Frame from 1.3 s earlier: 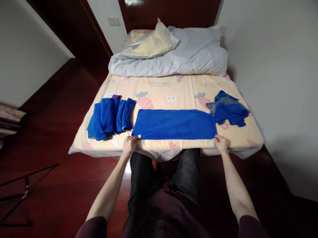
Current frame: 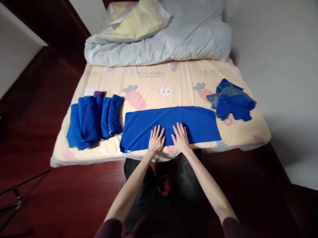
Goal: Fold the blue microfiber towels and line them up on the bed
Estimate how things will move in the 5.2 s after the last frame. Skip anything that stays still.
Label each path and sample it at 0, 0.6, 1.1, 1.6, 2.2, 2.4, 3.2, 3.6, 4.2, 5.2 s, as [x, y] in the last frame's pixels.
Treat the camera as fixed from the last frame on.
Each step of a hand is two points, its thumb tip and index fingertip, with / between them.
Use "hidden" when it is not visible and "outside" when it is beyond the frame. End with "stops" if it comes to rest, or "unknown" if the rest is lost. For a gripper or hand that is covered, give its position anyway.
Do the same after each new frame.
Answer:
left hand: [164, 137]/[164, 128] [153, 135]/[151, 126] [117, 123]/[121, 115] [121, 116]/[122, 113] [123, 109]/[126, 110] [139, 115]/[140, 110] [152, 129]/[152, 120] [131, 116]/[127, 111] [142, 137]/[139, 129] [156, 131]/[157, 122]
right hand: [173, 135]/[173, 126] [164, 135]/[164, 127] [165, 135]/[163, 127] [164, 135]/[163, 127] [165, 135]/[164, 127] [164, 135]/[163, 126] [165, 135]/[163, 127] [165, 135]/[163, 126] [164, 135]/[163, 127] [172, 121]/[172, 114]

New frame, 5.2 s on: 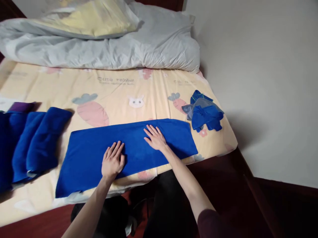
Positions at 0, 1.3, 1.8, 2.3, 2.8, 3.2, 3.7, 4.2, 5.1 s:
blue microfiber towel: [135, 149] [137, 147] [139, 150] [139, 150] [139, 150] [139, 150] [139, 150] [139, 150] [141, 146]
left hand: [123, 154]/[124, 142] [123, 154]/[124, 142] [124, 154]/[124, 142] [123, 154]/[124, 142] [121, 155]/[122, 143] [86, 180]/[75, 171] [80, 193]/[74, 180] [144, 144]/[145, 133] [74, 125]/[75, 129]
right hand: [145, 137]/[144, 129] [182, 116]/[183, 115] [152, 138]/[150, 130] [178, 121]/[180, 115] [191, 150]/[193, 141] [194, 171]/[195, 161] [167, 202]/[173, 182] [148, 157]/[151, 147] [149, 158]/[150, 147]

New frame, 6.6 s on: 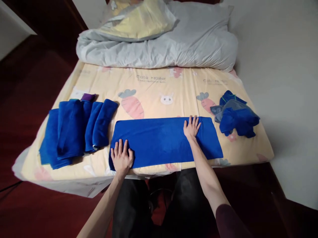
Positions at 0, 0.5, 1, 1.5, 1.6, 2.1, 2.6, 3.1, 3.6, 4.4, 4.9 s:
left hand: [130, 150]/[127, 140] [147, 128]/[143, 121] [131, 125]/[125, 119] [127, 151]/[123, 141] [125, 158]/[121, 148] [114, 213]/[115, 199] [114, 208]/[105, 196] [120, 200]/[113, 188] [120, 198]/[115, 186] stops
right hand: [186, 122]/[191, 117] [204, 120]/[203, 116] [210, 116]/[209, 115] [200, 129]/[202, 122] [202, 138]/[203, 130] [205, 199]/[203, 182] [185, 206]/[188, 190] [190, 209]/[190, 194] [171, 180]/[169, 172] [169, 173]/[168, 161] [170, 165]/[168, 166]

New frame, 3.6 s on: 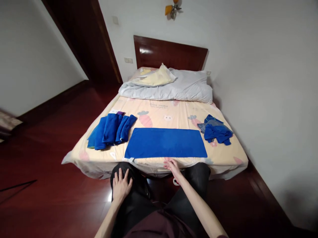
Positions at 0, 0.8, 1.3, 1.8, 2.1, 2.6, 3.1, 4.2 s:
left hand: [130, 179]/[127, 170] [130, 177]/[127, 169] [130, 177]/[127, 169] [130, 175]/[128, 169] [153, 149]/[154, 149] [167, 128]/[169, 128] stops

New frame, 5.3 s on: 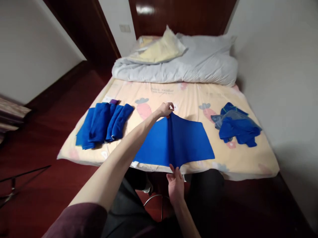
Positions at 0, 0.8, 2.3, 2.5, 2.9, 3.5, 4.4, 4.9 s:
blue microfiber towel: [171, 141] [141, 174] [164, 120] [163, 116] [162, 142] [164, 146] stops
left hand: [172, 111]/[174, 110] [50, 140]/[66, 119] [117, 103]/[116, 96] [119, 127]/[123, 117] [142, 163]/[141, 156] [138, 167]/[139, 163] [139, 168]/[140, 163] [148, 138]/[146, 142]
right hand: [177, 167]/[173, 168] [238, 164]/[225, 159] [215, 116]/[217, 116] [209, 134]/[209, 134] [182, 168]/[184, 165] [185, 170]/[187, 164] [183, 169]/[185, 165] [182, 147]/[184, 147]

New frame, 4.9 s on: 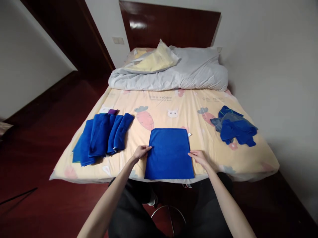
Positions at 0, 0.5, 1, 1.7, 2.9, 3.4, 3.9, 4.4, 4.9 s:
blue microfiber towel: [169, 153] [170, 154] [170, 153] [168, 141] stops
left hand: [153, 147]/[150, 152] [154, 131]/[153, 131] [154, 129]/[154, 129] [152, 121]/[152, 119] [166, 139]/[164, 132] [149, 174]/[151, 162] [130, 191]/[134, 187] stops
right hand: [188, 153]/[189, 152] [184, 131]/[184, 133] [185, 129]/[185, 130] [181, 122]/[182, 120] [173, 138]/[175, 131] [190, 175]/[187, 164] [202, 178]/[200, 173] [188, 182]/[185, 181] [188, 181]/[185, 176]

